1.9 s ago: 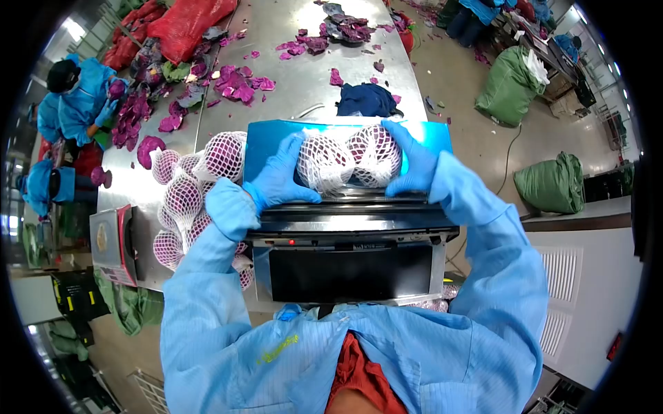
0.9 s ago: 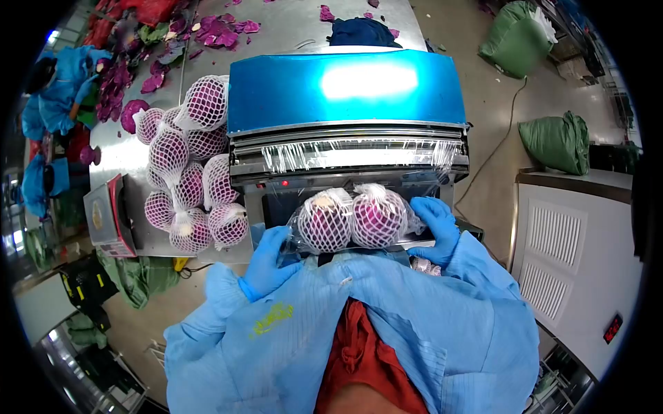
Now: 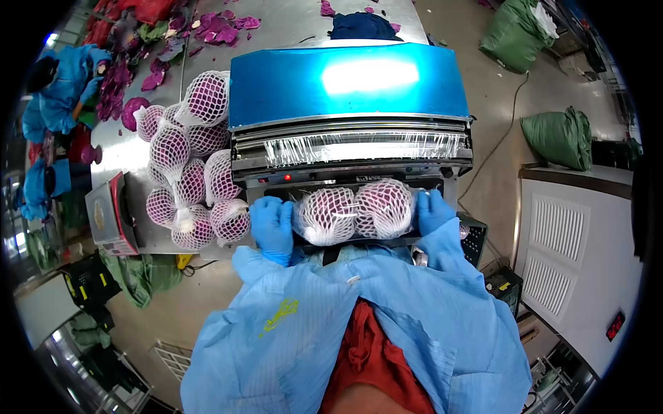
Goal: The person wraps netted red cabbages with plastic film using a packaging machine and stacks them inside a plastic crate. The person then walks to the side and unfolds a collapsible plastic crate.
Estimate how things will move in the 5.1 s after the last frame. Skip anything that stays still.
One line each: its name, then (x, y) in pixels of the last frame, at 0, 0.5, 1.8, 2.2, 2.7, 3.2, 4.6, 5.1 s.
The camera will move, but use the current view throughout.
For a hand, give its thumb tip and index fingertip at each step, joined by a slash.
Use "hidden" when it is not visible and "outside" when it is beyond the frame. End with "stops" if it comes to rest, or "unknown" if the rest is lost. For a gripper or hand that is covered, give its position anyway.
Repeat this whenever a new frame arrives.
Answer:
pair of netted red cabbages: (355, 212) (360, 229) (353, 81) (353, 81) (353, 81) (353, 66) (356, 224) (354, 221)
clear plastic wrapping film: (355, 212) (360, 229) (371, 144) (362, 147) (362, 115) (353, 77) (357, 226) (354, 221)
left hand: (290, 205)/(284, 206) (312, 197)/(321, 194) (280, 94)/(264, 72) (279, 154)/(280, 162) (186, 131)/(194, 143) (321, 92)/(309, 53) (265, 219)/(271, 218) (287, 202)/(284, 210)
right hand: (422, 195)/(426, 200) (393, 206)/(395, 207) (446, 89)/(446, 85) (441, 139)/(441, 153) (505, 111)/(505, 126) (388, 90)/(400, 28) (444, 223)/(439, 234) (424, 203)/(433, 211)

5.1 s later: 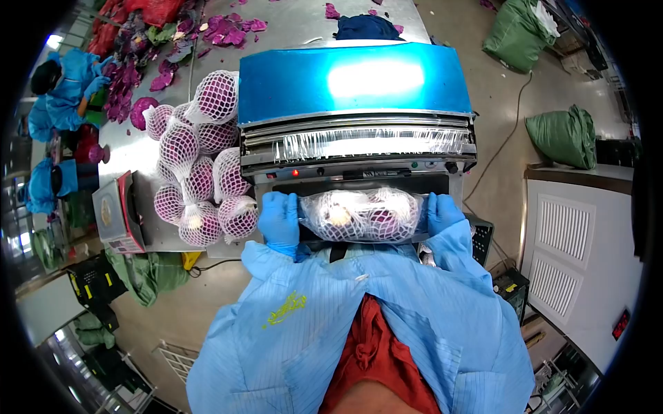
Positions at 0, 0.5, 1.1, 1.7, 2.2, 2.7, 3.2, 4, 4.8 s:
pair of netted red cabbages: (362, 215) (376, 225) (401, 283) (364, 342) (378, 343) (437, 293) (451, 254) hidden hidden
clear plastic wrapping film: (362, 215) (376, 226) (411, 283) (371, 347) hidden hidden hidden (372, 145) (372, 145)
left hand: (295, 197)/(292, 205) (334, 201)/(331, 197) (390, 284)/(412, 243) (363, 342)/(372, 279) (382, 357)/(411, 339) (450, 283)/(445, 284) (439, 258)/(435, 259) (372, 278)/(376, 274) (193, 232)/(176, 228)
right hand: (430, 197)/(439, 206) (415, 187)/(424, 192) (427, 246)/(429, 237) (360, 319)/(369, 313) (403, 318)/(393, 308) (451, 303)/(448, 289) (460, 259)/(459, 258) (398, 257)/(395, 260) (182, 243)/(194, 209)

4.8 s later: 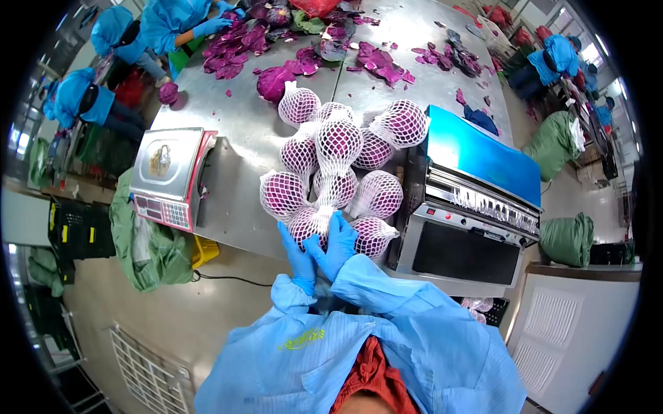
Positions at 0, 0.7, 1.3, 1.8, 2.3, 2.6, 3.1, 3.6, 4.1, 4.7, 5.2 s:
large netted red cabbage: (313, 227) (479, 183) (502, 164) (501, 166) (500, 163) (498, 163) (498, 163) (498, 163) (498, 163) (516, 199) (483, 263)
clear plastic wrapping film: (482, 205) (482, 205) (482, 205) (482, 205) (482, 205) (482, 205) (489, 210) (485, 213) (522, 158) (515, 199) (488, 241)
left hand: (313, 235)/(280, 223) (488, 201)/(464, 164) (507, 160)/(493, 147) (510, 166)/(495, 156) (508, 167)/(495, 153) (495, 192)/(485, 173) (468, 196)/(458, 196) (462, 190)/(462, 195) (506, 147)/(502, 118) (529, 193)/(512, 189) (477, 265)/(467, 254)
right hand: (307, 243)/(339, 212) (499, 204)/(520, 164) (526, 152)/(512, 144) (528, 152)/(511, 155) (528, 155)/(514, 161) (540, 185)/(532, 184) (529, 220)/(525, 227) (525, 219)/(523, 223) (574, 164)/(567, 164) (544, 213)/(530, 185) (512, 278)/(505, 250)

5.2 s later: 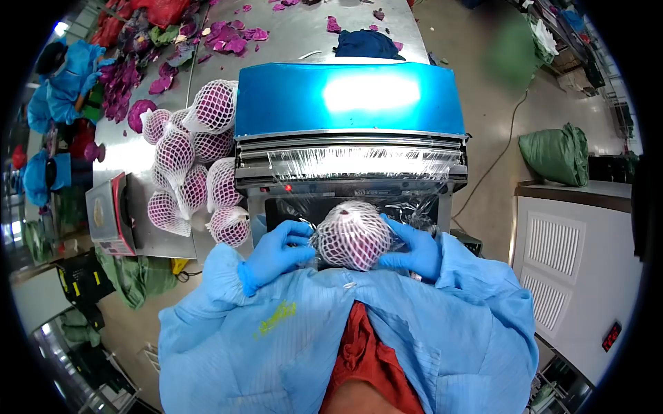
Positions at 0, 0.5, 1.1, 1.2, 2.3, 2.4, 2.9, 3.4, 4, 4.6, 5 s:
large netted red cabbage: (352, 236) (354, 235) (362, 239) (368, 238) (371, 285) (371, 293) (342, 328) (353, 318) (411, 286) (421, 281) hidden
clear plastic wrapping film: (357, 205) (355, 213) (362, 241) (364, 241) (390, 281) (384, 288) (341, 327) hidden hidden hidden (354, 156)
left hand: (310, 252)/(309, 233) (292, 262)/(301, 255) (287, 222)/(295, 228) (305, 218)/(306, 224) (378, 273)/(389, 255) (384, 291)/(398, 269) (358, 332)/(367, 274) (369, 299)/(376, 302) (415, 268)/(414, 273) (424, 283)/(423, 279) (335, 291)/(335, 279)
right hand: (381, 263)/(385, 214) (413, 248)/(402, 241) (438, 222)/(429, 241) (424, 221)/(421, 235) (422, 262)/(432, 258) (407, 262)/(412, 255) (349, 295)/(346, 295) (391, 323)/(382, 308) (434, 293)/(433, 289) (422, 283)/(435, 282) (367, 303)/(361, 296)

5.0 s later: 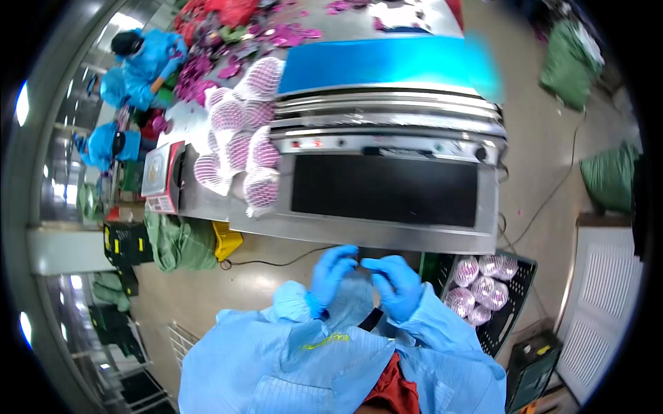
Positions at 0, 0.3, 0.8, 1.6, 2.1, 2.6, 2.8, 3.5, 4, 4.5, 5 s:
small netted red cabbage: (262, 189) (262, 189) (243, 187) (365, 56) (365, 56) (365, 56) (365, 56) (363, 71) (372, 178) (372, 182) (369, 191)
clear plastic wrapping film: (392, 123) (392, 123) (392, 123) (392, 123) (396, 126) (383, 121) (365, 77) (374, 92) (391, 165) (384, 173) (377, 201)
left hand: (349, 264)/(353, 251) (250, 191)/(229, 178) (238, 195)/(224, 180) (322, 64)/(324, 61) (311, 115)/(314, 121) (289, 114)/(291, 122) (239, 75)/(247, 75) (336, 55)/(346, 69) (333, 155)/(335, 164) (303, 190)/(306, 181) (302, 164)/(310, 172)
right hand: (378, 275)/(370, 262) (245, 215)/(264, 186) (235, 199)/(270, 176) (391, 48)/(406, 50) (476, 116)/(479, 129) (464, 101)/(467, 112) (486, 23)/(486, 37) (363, 54)/(373, 59) (401, 183)/(412, 155) (442, 208)/(423, 192) (453, 179)/(446, 193)

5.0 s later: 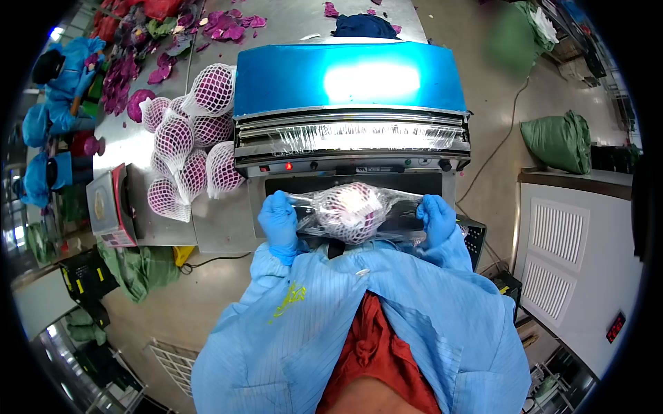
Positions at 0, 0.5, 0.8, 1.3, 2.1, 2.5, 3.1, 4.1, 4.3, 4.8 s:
small netted red cabbage: (350, 212) (364, 208) (376, 217) (368, 252) (391, 268) (379, 274) (393, 289) (404, 284) (400, 283) hidden
clear plastic wrapping film: (352, 212) (364, 208) (380, 214) (370, 251) (394, 269) (382, 275) hidden hidden hidden hidden
left hand: (279, 194)/(288, 199) (338, 184)/(339, 182) (362, 184)/(374, 187) (381, 234)/(393, 225) (403, 247)/(388, 201) (379, 250)/(376, 210) (390, 278)/(400, 270) (411, 278)/(408, 275) (416, 280)/(417, 277) (379, 282)/(383, 275)
right hand: (426, 197)/(420, 208) (377, 182)/(382, 181) (400, 172)/(404, 172) (382, 219)/(388, 211) (374, 236)/(376, 216) (398, 231)/(381, 221) (390, 312)/(423, 282) (404, 280)/(398, 289) (405, 281)/(406, 291) (409, 275)/(408, 269)

